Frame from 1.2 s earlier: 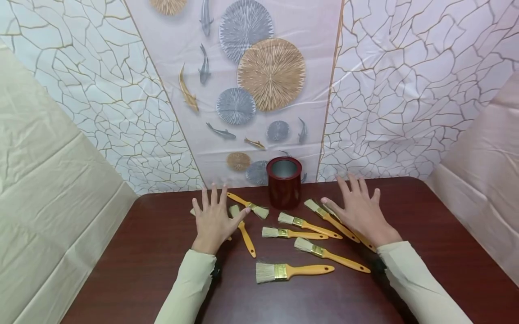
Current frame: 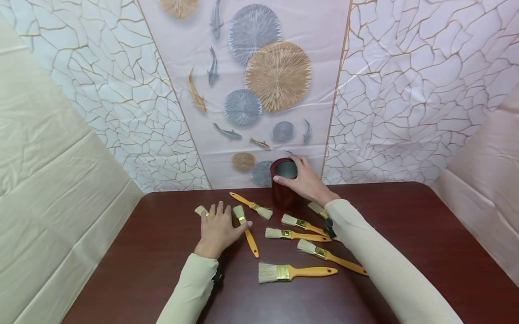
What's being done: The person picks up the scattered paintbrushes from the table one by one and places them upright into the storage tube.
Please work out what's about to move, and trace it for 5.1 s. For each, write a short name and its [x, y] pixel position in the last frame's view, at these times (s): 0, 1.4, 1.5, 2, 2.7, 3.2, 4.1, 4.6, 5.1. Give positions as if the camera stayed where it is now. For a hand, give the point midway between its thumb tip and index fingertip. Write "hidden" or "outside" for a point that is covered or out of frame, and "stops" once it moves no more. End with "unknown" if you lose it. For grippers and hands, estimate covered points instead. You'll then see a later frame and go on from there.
yellow-handled paintbrush: [247, 231] [245, 230] [245, 230] [244, 220] [244, 189] [245, 180] [264, 156] [275, 172] [278, 182]
left hand: [245, 214] [252, 223] [251, 224] [251, 211] [251, 179] [252, 169] [267, 143] [275, 160] [281, 165]
right hand: [287, 165] [281, 174] stops

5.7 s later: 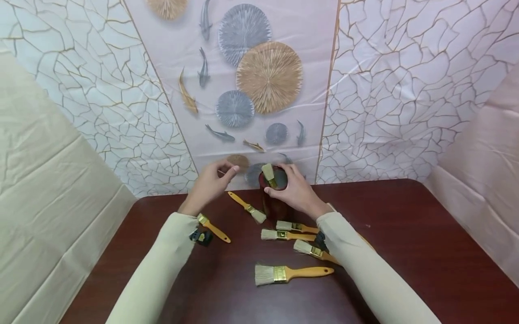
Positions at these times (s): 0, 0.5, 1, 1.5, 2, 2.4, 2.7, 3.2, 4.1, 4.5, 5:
yellow-handled paintbrush: [211, 227] [211, 227] [211, 227] [215, 226] [206, 233] [209, 229] [216, 212] [223, 185] [261, 150] [271, 159] [280, 175]
left hand: [244, 169] [212, 200] [205, 224] [211, 223] [212, 227] [216, 220] [222, 202] [230, 175] [267, 141] [275, 146] [283, 163]

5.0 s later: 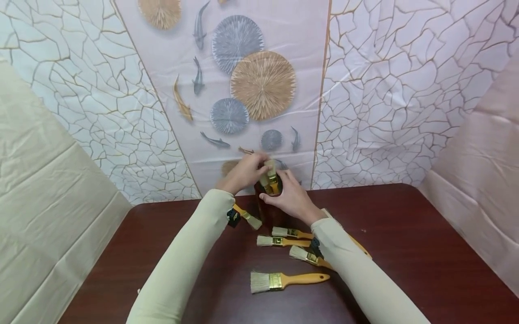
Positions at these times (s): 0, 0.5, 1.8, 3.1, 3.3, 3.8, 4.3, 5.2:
yellow-handled paintbrush: [243, 213] [243, 213] [243, 213] [233, 227] [233, 227] [233, 230] [235, 216] [244, 154]
left hand: [278, 169] [276, 168] [248, 212] [239, 221] [241, 221] [241, 221] [245, 206] [250, 145]

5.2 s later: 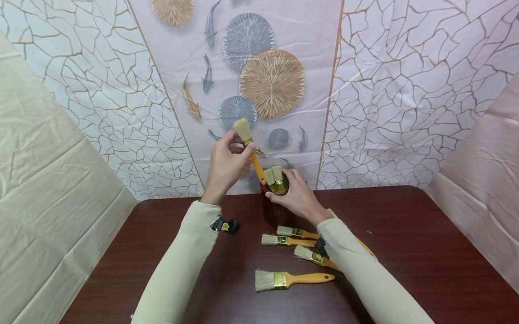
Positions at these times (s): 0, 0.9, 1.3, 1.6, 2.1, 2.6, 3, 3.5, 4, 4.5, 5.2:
yellow-handled paintbrush: [252, 152] [268, 179] [269, 183] stops
left hand: [258, 143] [270, 170] [270, 178] [272, 183] [269, 174] [279, 184] [288, 182] stops
right hand: [278, 179] [278, 180] [278, 180] [279, 180] [279, 180] [285, 171] [287, 171] [313, 178] [343, 217] [347, 225] [342, 227]

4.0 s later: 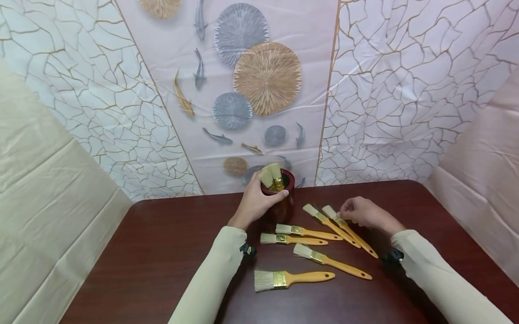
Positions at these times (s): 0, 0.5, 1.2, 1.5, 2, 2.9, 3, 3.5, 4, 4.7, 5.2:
yellow-handled paintbrush: [349, 229] [349, 230] [346, 230] [347, 231] [344, 217] [306, 155] [298, 153] [283, 172] [279, 174] stops
right hand: [342, 214] [347, 223] [341, 225] [341, 225] [338, 206] [309, 142] [302, 140] [285, 157] [282, 167] [297, 168] [323, 201]

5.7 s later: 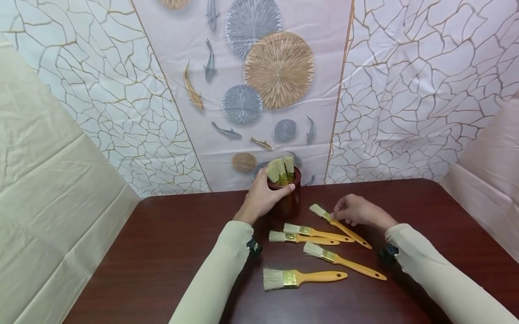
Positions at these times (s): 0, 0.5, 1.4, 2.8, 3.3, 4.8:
yellow-handled paintbrush: [339, 225] [340, 224] [340, 215] [293, 149] [287, 169] [284, 172]
right hand: [337, 216] [335, 222] [332, 207] [296, 135] [290, 158] [313, 223]

